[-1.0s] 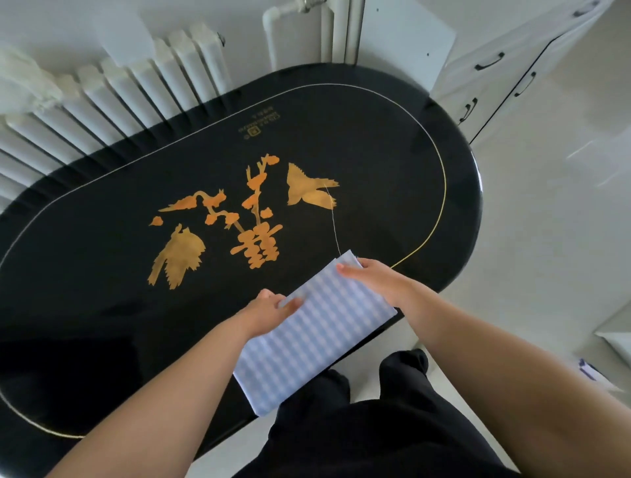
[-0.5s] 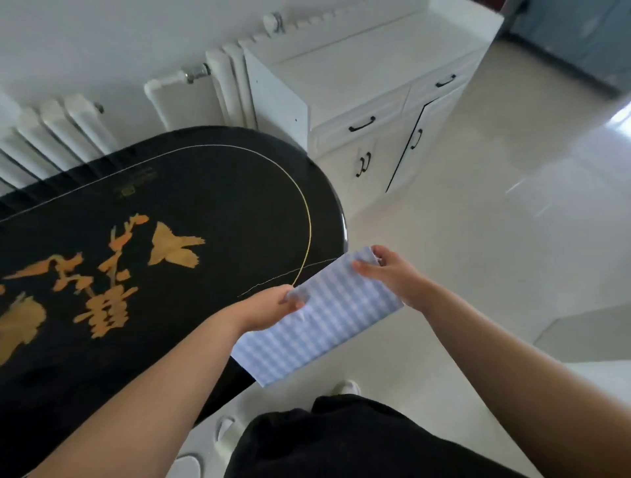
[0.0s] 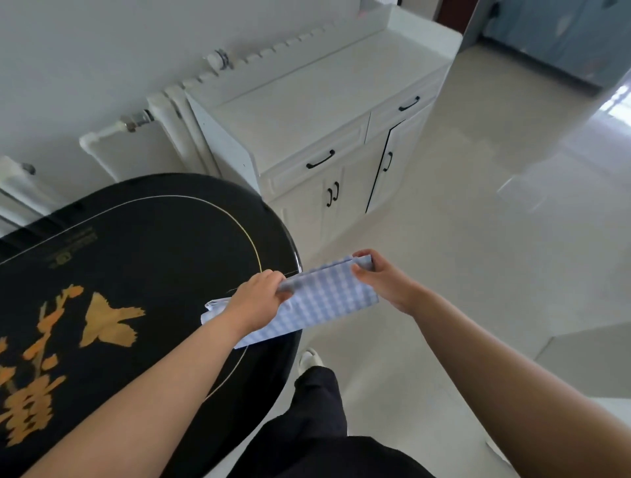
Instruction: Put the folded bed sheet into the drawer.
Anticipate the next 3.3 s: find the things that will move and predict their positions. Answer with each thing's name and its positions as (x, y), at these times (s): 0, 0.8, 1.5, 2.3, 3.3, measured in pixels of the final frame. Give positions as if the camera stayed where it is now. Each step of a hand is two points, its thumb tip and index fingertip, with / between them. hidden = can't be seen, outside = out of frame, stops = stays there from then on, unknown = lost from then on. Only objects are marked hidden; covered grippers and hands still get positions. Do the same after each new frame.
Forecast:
folded blue checked bed sheet: (296, 301) (276, 193) (266, 173) (324, 120) (321, 141)
white drawer with black handle: (318, 159) (318, 159) (323, 160) (351, 191) (327, 160)
left hand: (288, 289)/(280, 294) (278, 186)/(274, 193) (268, 163)/(259, 168) (324, 115)/(317, 124) (305, 141)/(296, 144)
right hand: (350, 268)/(351, 262) (339, 156)/(335, 155) (325, 156)/(321, 153) (362, 177)/(357, 182) (330, 159)/(327, 150)

